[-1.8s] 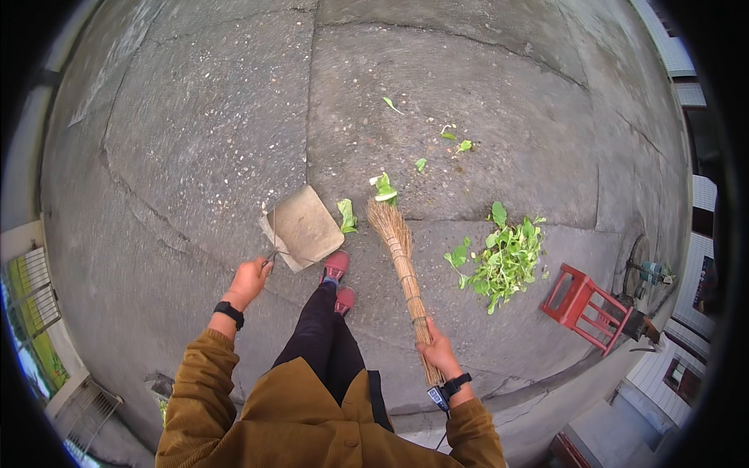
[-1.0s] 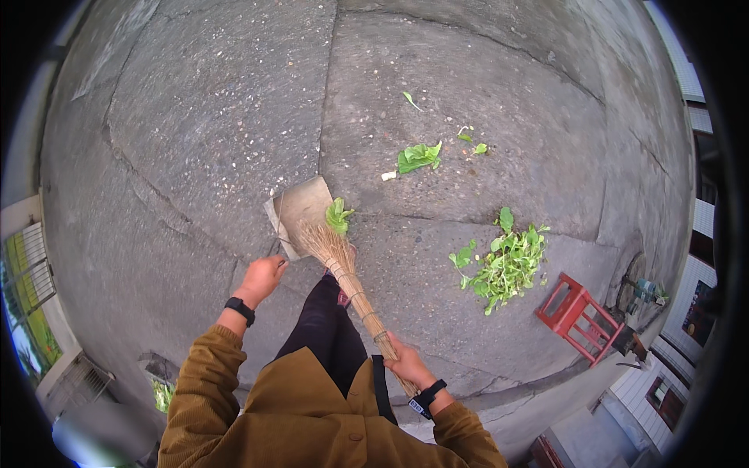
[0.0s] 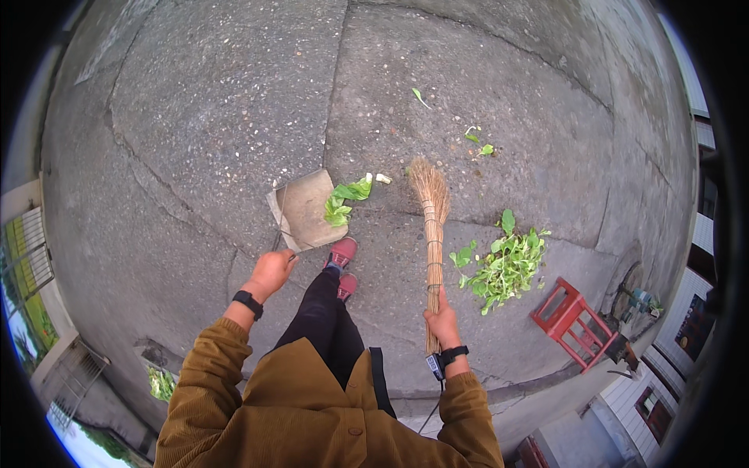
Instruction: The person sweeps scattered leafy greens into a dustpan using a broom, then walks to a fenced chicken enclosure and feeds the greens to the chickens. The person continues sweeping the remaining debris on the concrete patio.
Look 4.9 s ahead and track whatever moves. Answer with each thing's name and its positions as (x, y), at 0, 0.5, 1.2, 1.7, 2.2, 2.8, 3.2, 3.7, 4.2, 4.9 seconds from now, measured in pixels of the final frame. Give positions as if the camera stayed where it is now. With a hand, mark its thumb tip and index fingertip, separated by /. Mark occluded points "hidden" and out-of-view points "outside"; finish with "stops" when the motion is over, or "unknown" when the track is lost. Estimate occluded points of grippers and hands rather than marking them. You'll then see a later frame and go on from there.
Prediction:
straw hand broom: (434, 240) (384, 277) (379, 278) (494, 218) (500, 178) (458, 155) (474, 130) (460, 148) (519, 237) (545, 334)
long-handled dustpan: (307, 211) (304, 211) (302, 216) (371, 158) (426, 85) (428, 63) (431, 64) (429, 69) (443, 97) (499, 239)
left hand: (297, 259)/(291, 259) (295, 258)/(290, 259) (275, 269)/(269, 270) (326, 188)/(317, 189) (395, 100)/(384, 102) (411, 64)/(399, 66) (414, 63)/(401, 66) (411, 64)/(401, 66) (401, 86)/(392, 86) (470, 240)/(461, 235)
right hand: (426, 312)/(442, 287) (396, 353)/(405, 323) (395, 356)/(405, 322) (463, 269)/(485, 256) (488, 236)/(500, 223) (472, 215)/(475, 196) (472, 187)/(481, 165) (457, 219)/(467, 194) (502, 310)/(513, 294) (525, 362)/(532, 355)

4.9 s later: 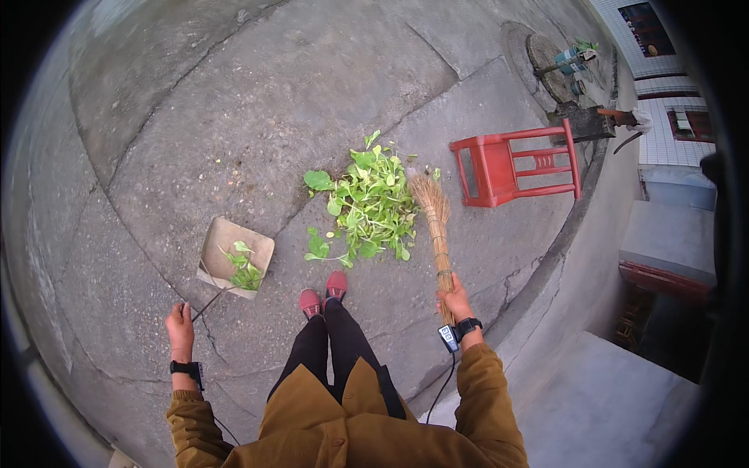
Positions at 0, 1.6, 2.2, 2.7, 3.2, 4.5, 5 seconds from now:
straw hand broom: (439, 240) (434, 188) (407, 206) (404, 268) (423, 246) (394, 327) (381, 297)
long-handled dustpan: (235, 256) (348, 274) (336, 277) (334, 279) (338, 280) (330, 296) (329, 299)
pile of leafy greens: (373, 204) (373, 204) (353, 229) (362, 246) (348, 254) (339, 259) (337, 269)
left hand: (186, 305)/(184, 305) (353, 313)/(348, 316) (350, 309)/(345, 312) (349, 310)/(344, 313) (347, 310)/(342, 312) (339, 322)/(333, 323) (338, 322)/(333, 323)
right hand: (438, 294)/(451, 272) (455, 232)/(455, 210) (451, 250)/(442, 227) (468, 302)/(456, 279) (475, 292)/(468, 268) (440, 372)/(436, 346) (409, 343)/(408, 316)

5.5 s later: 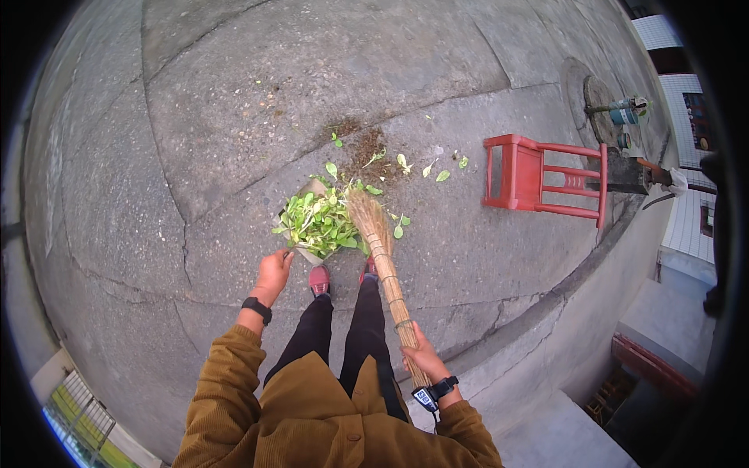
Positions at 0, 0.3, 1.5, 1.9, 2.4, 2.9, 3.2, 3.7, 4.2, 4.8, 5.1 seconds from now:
straw hand broom: (386, 275) (418, 274) (355, 255) (337, 243) (360, 283) (351, 288) (350, 247) (359, 285) (313, 289) (336, 276) (314, 294)
long-handled dustpan: (314, 220) (300, 225) (281, 231) (276, 231) (278, 231) (269, 239) (269, 240) (267, 239) stops
pile of leafy greens: (320, 220) (314, 223) (290, 230) (286, 232) (287, 232) (276, 243) (278, 240) (275, 240) (269, 236) (270, 241) (262, 239)
left hand: (293, 255)/(288, 255) (280, 262)/(274, 261) (272, 258)/(267, 258) (272, 259)/(267, 260) (263, 270)/(260, 270) (260, 276)/(255, 278) (261, 275)/(257, 276) (261, 275)/(257, 276) (256, 278)/(252, 278) (255, 280)/(250, 281) (253, 282)/(246, 286)
right hand: (401, 349)/(414, 320) (408, 320)/(413, 311) (372, 322)/(382, 292) (362, 306)/(360, 279) (382, 352)/(392, 322) (378, 349)/(386, 318) (367, 314)/(373, 285) (373, 348)/(384, 319) (337, 347)/(343, 318) (351, 333)/(360, 304) (342, 347)/(343, 316)

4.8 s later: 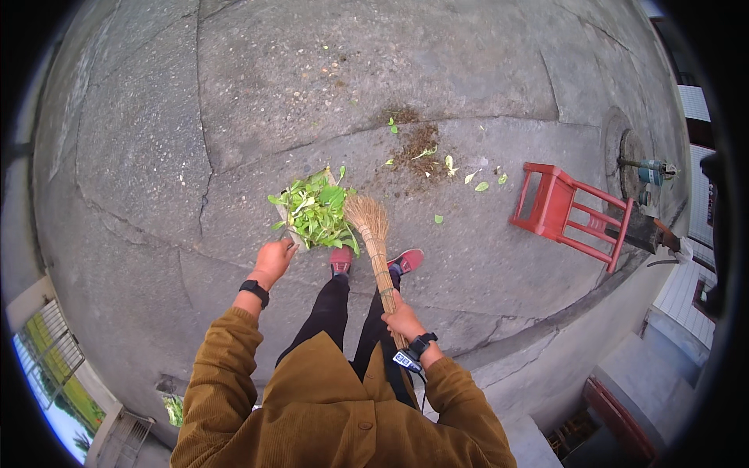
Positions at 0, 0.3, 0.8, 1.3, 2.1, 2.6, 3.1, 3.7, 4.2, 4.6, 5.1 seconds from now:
straw hand broom: (378, 260) (352, 274) (405, 288) (474, 290) (512, 244) (512, 256) (490, 262) (484, 301) (492, 307) (478, 263) (457, 259)
long-handled dustpan: (314, 211) (313, 209) (329, 198) (351, 181) (368, 195) (400, 225) (432, 248) (427, 250) (420, 239) (394, 219) (317, 220)
pile of leafy greens: (316, 211) (309, 206) (329, 201) (355, 183) (372, 198) (403, 229) (433, 251) (427, 249) (424, 239) (399, 221) (319, 221)
left hand: (296, 248)/(290, 248) (294, 250)/(284, 252) (289, 251)/(281, 260) (302, 226)/(297, 239) (306, 248)/(302, 264) (368, 273)/(358, 277) (413, 285)/(406, 284) (413, 287)/(403, 288) (397, 284)/(387, 290) (374, 267)/(363, 272) (301, 263)/(290, 269)
right hand: (382, 320)/(395, 292) (371, 332)/(376, 301) (435, 377)/(443, 343) (469, 349)/(481, 329) (506, 286)/(514, 271) (501, 300)/(509, 285) (487, 310)/(496, 289) (496, 365)/(502, 339) (504, 381)/(513, 354) (480, 326)/(490, 303) (451, 313)/(463, 293)

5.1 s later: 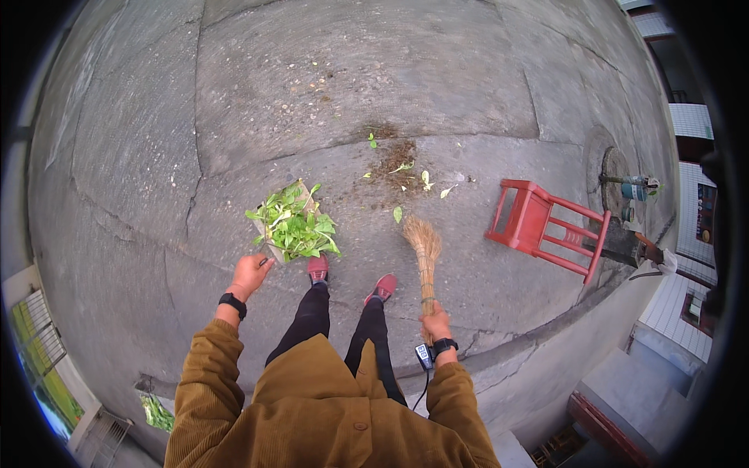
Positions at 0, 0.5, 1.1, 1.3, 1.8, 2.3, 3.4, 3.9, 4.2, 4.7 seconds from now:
straw hand broom: (426, 267) (375, 272) (356, 275) (377, 263) (406, 201) (371, 39) outside outside outside hidden
long-handled dustpan: (290, 222) (266, 227) (256, 229) (249, 224) (183, 159) (132, 34) hidden hidden hidden hidden
pile of leafy greens: (293, 223) (269, 228) (258, 230) (253, 225) (185, 156) (135, 30) hidden hidden hidden hidden
left hand: (273, 261)/(263, 266) (258, 259)/(251, 262) (247, 261)/(242, 265) (226, 261)/(223, 266) (144, 211)/(144, 224) (96, 55)/(93, 60) unknown
right hand: (418, 319)/(432, 301) (400, 343)/(407, 316) (395, 351)/(399, 318) (408, 348)/(416, 316) (429, 276)/(432, 255) (381, 53)/(389, 63) outside outside outside unknown

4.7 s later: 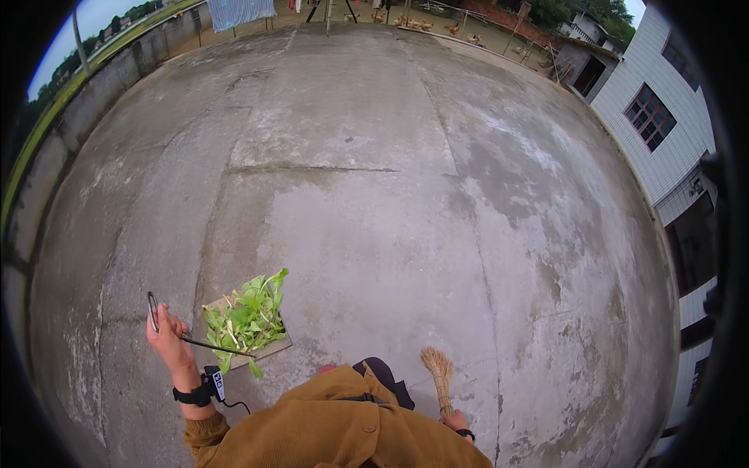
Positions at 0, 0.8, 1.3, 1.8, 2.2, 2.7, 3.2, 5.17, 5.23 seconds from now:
straw hand broom: (441, 381) (451, 162) (452, 87) (438, 51) (442, 43) (443, 32) (448, 29) (453, 20) (453, 19)
long-handled dustpan: (247, 328) (366, 70) (380, 37) (387, 20) (396, 14) (409, 9) (418, 7) outside outside
pile of leafy greens: (248, 319) (367, 69) (380, 37) (387, 19) (397, 14) (410, 9) (419, 7) outside outside
left hand: (159, 306)/(166, 308) (335, 53)/(336, 56) (360, 26)/(360, 28) (376, 12)/(376, 14) (384, 5)/(384, 7) (398, 1)/(398, 2) outside/(409, 0) outside outside
right hand: (441, 419)/(452, 412) (456, 170)/(457, 177) (446, 89)/(444, 93) (440, 54)/(439, 55) (443, 44)/(441, 46) (444, 32)/(443, 34) (449, 29)/(448, 30) (455, 19)/(454, 20) (454, 19)/(453, 19)

